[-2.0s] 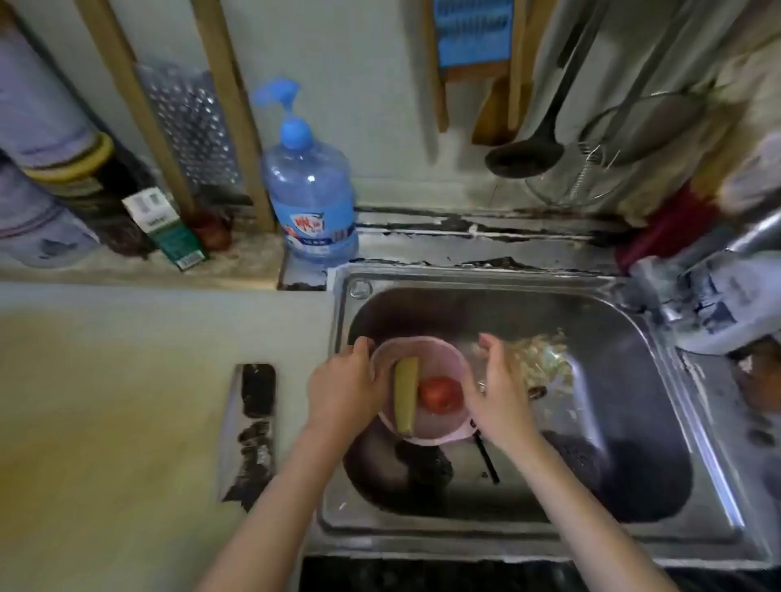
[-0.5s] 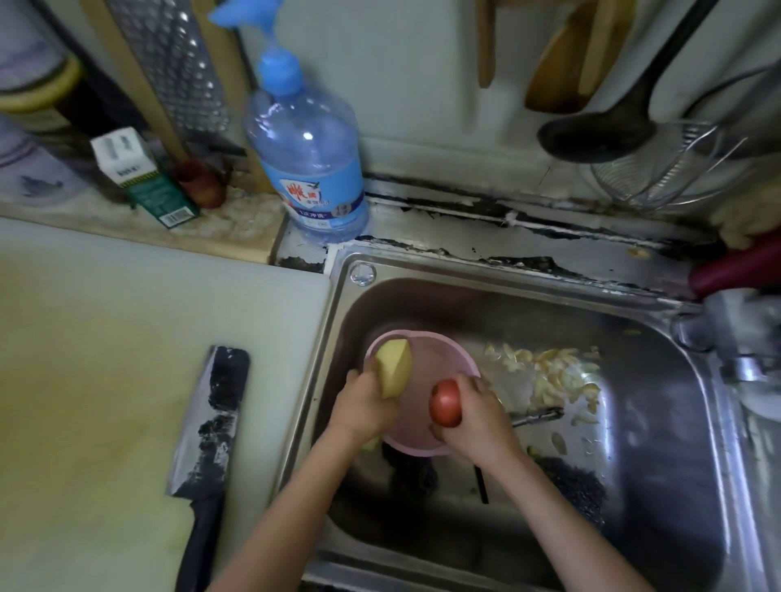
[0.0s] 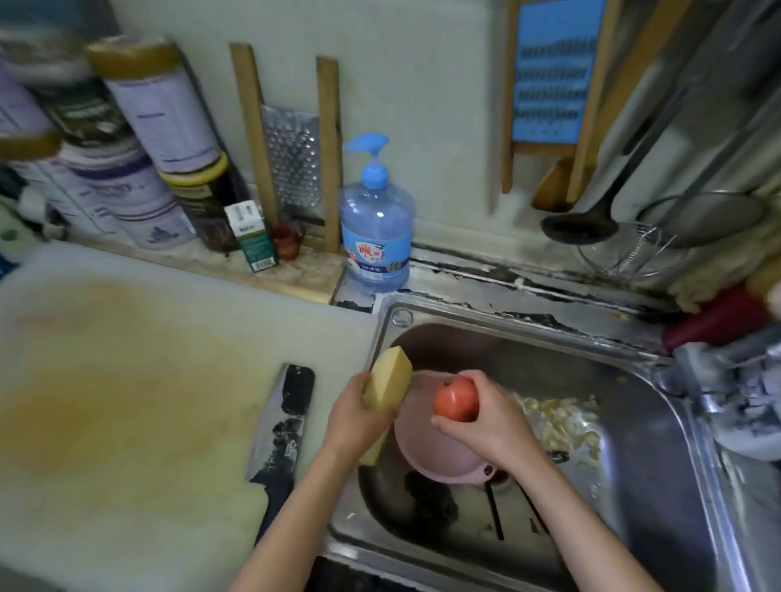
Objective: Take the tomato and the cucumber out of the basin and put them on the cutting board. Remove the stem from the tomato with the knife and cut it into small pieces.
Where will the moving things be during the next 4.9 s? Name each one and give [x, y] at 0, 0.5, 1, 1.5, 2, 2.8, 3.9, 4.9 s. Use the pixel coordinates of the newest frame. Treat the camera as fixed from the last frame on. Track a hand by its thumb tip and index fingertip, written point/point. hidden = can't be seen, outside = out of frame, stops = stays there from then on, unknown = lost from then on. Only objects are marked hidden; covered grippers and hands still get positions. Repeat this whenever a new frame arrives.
red tomato: [456, 399] [245, 376] [94, 350] [133, 338] [159, 330] [155, 328] [148, 369] [145, 389]
peeled cucumber piece: [383, 398] [163, 387] [9, 380] [37, 362] [21, 365] [48, 336] [59, 300] [59, 300]
black-handled cleaver: [278, 458] [278, 458] [278, 458] [278, 458] [278, 458] [278, 458] [273, 414] [179, 409]
left hand: [396, 408]/[367, 371] [177, 391]/[157, 351] [22, 384]/[10, 356] [52, 369]/[37, 343] [99, 366]/[80, 333] [55, 362]/[54, 322] [138, 386]/[155, 340] [140, 409]/[148, 357]
right hand: [431, 419]/[450, 375] [210, 408]/[242, 355] [61, 382]/[98, 329] [105, 363]/[128, 314] [141, 347]/[167, 301] [134, 348]/[151, 302] [232, 437]/[260, 403] [185, 402]/[175, 408]

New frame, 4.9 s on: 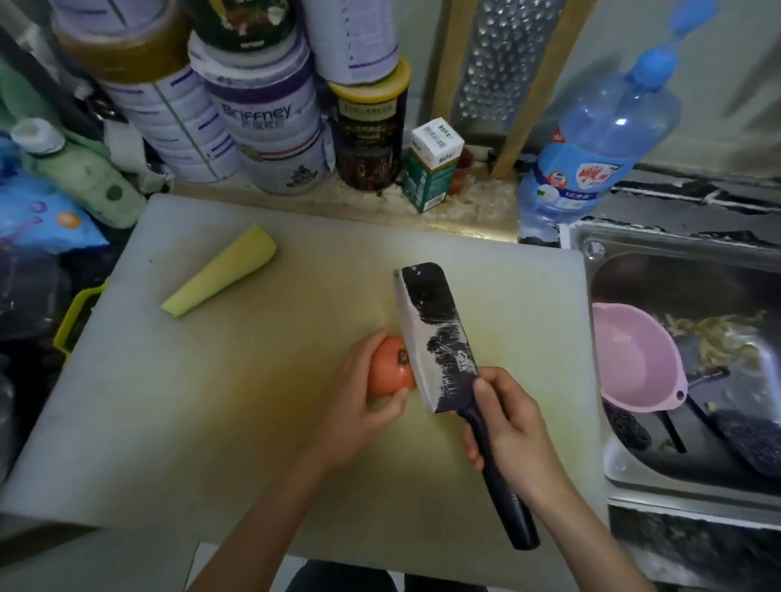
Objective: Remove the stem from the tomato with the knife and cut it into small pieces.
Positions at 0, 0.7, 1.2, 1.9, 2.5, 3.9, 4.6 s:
black-handled cleaver: [454, 385] [447, 392] [450, 388] [445, 387] [430, 369] [435, 370] [423, 374]
left hand: [409, 390]/[392, 330] [403, 388]/[388, 333] [405, 392]/[390, 335] [403, 393]/[390, 335] [402, 389]/[387, 337] [389, 393]/[378, 328] [380, 351]/[375, 353]
right hand: [476, 379]/[462, 386] [465, 381]/[454, 393] [468, 376]/[456, 388] [462, 372]/[456, 392] [445, 357]/[436, 372] [452, 357]/[444, 375] [440, 364]/[434, 379]

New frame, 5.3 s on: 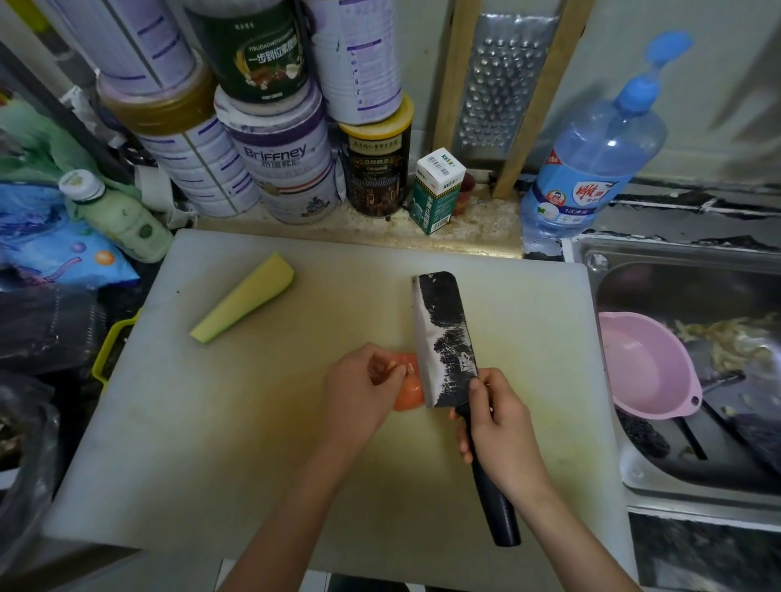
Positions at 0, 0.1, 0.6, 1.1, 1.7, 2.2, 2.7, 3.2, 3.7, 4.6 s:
black-handled cleaver: [451, 388] [452, 390] [444, 399] [445, 404] [442, 406] [429, 389] [462, 394] [462, 393] [471, 389] [113, 420]
tomato stem piece: hidden hidden hidden hidden hidden [382, 383] [385, 374] [387, 375] [388, 376] outside
left hand: [401, 368]/[396, 371] [398, 370]/[393, 372] [375, 377]/[376, 378] [394, 387]/[396, 365] [390, 384]/[395, 366] [380, 385]/[392, 366] [408, 372]/[394, 359] [399, 373]/[400, 371] [396, 366]/[398, 357] outside
right hand: [471, 380]/[466, 397] [472, 381]/[466, 398] [466, 390]/[460, 408] [465, 397]/[460, 414] [460, 396]/[449, 414] [447, 384]/[436, 398] [481, 386]/[470, 400] [479, 384]/[475, 402] [488, 377]/[487, 395] [125, 392]/[120, 419]

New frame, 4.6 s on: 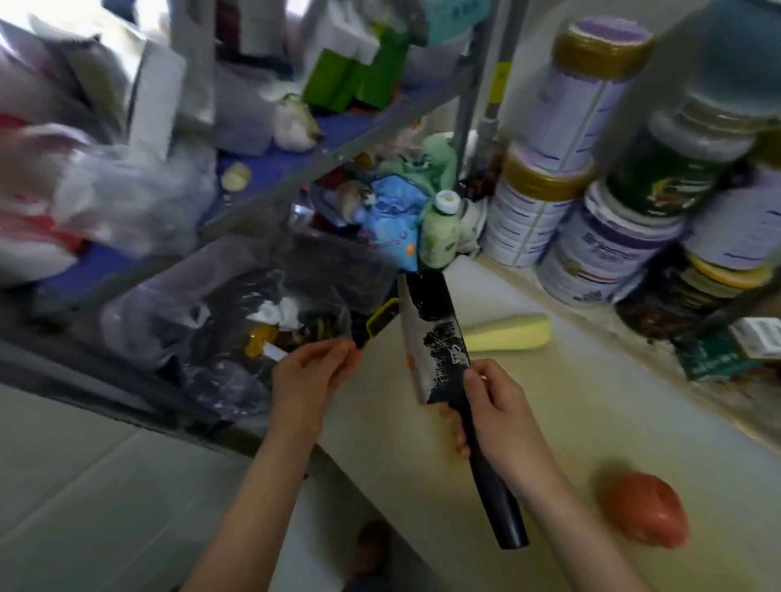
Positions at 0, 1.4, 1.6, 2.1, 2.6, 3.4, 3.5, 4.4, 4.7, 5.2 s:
red tomato: [644, 509] [644, 509] [644, 509] [645, 505] [607, 478] [579, 434] [578, 429] [619, 446] stops
black-handled cleaver: [448, 385] [467, 412] [590, 492] outside [742, 585] [662, 520] [670, 522] [699, 493] [692, 498] [664, 487]
left hand: [342, 344]/[347, 341] [371, 404]/[367, 354] [462, 447]/[462, 409] [666, 541]/[668, 470] [627, 461]/[589, 461] [592, 463]/[563, 407] [587, 451]/[562, 402] [619, 477]/[630, 435] [616, 483]/[627, 440] [619, 478]/[624, 439]
right hand: [466, 371]/[454, 388] [478, 404]/[473, 412] [602, 487]/[599, 487] outside [743, 587]/[743, 583] [675, 534]/[663, 516] [682, 537]/[670, 521] [711, 509]/[702, 495] [696, 513]/[695, 512] [664, 564]/[676, 509]

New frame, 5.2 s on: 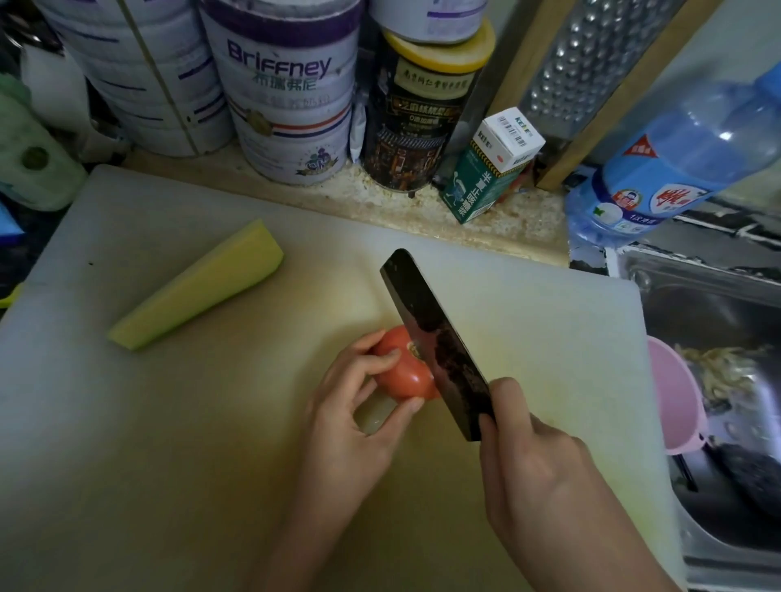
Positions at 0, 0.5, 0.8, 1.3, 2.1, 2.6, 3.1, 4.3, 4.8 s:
red tomato: [408, 364] [409, 362] [408, 361] [399, 379] [395, 430] [372, 424] [365, 422] [348, 442] [348, 445]
black-handled cleaver: [466, 397] [437, 392] [444, 403] [455, 431] [503, 464] [514, 471] [521, 474] [464, 496] [441, 467]
left hand: [422, 406]/[407, 362] [419, 405]/[398, 371] [414, 411]/[395, 373] [414, 404]/[398, 345] [425, 466]/[377, 360] [421, 440]/[375, 400] [344, 418]/[401, 381] [372, 495]/[328, 402] [366, 477]/[329, 406]
right hand: [490, 488]/[481, 433] [455, 476]/[450, 428] [452, 428]/[459, 433] [471, 463]/[471, 449] [514, 482]/[521, 489] [520, 475]/[534, 495] [539, 492]/[534, 495] [483, 500]/[481, 511] [453, 452]/[457, 477]

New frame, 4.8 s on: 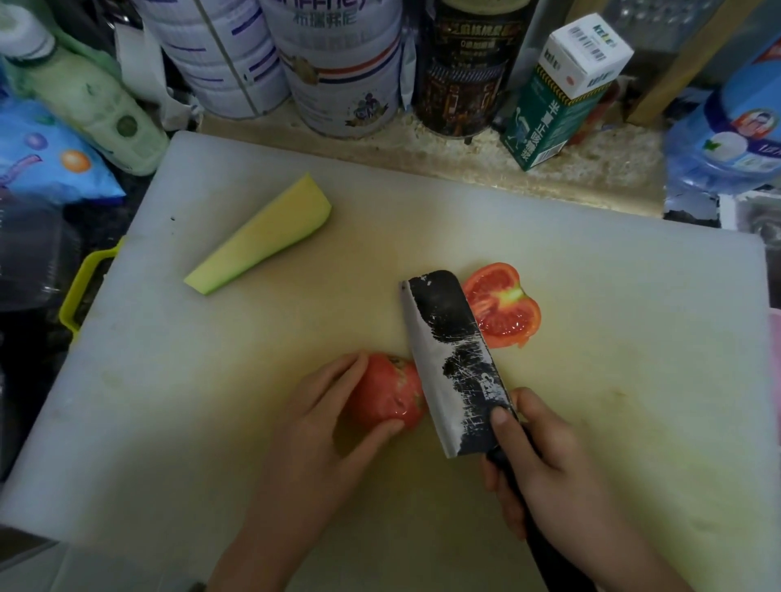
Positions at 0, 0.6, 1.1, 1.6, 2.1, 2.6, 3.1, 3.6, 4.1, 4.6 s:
black-handled cleaver: [478, 424] [471, 426] [452, 405] [490, 425] [494, 461] [498, 462] [486, 465] [465, 458] [476, 471] [464, 466]
left hand: [399, 422]/[370, 355] [395, 423]/[370, 354] [396, 423]/[372, 355] [433, 425]/[363, 362] [406, 424]/[367, 387] [408, 422]/[367, 383] [406, 420]/[366, 381] [412, 421]/[363, 378] [413, 422]/[365, 380] [418, 424]/[364, 378]
right hand: [492, 410]/[496, 436] [484, 407]/[489, 436] [466, 388]/[466, 416] [502, 459]/[476, 383] [522, 507]/[476, 448] [534, 507]/[479, 458] [508, 505]/[459, 446] [482, 508]/[443, 447] [505, 527]/[461, 464] [480, 519]/[444, 452]

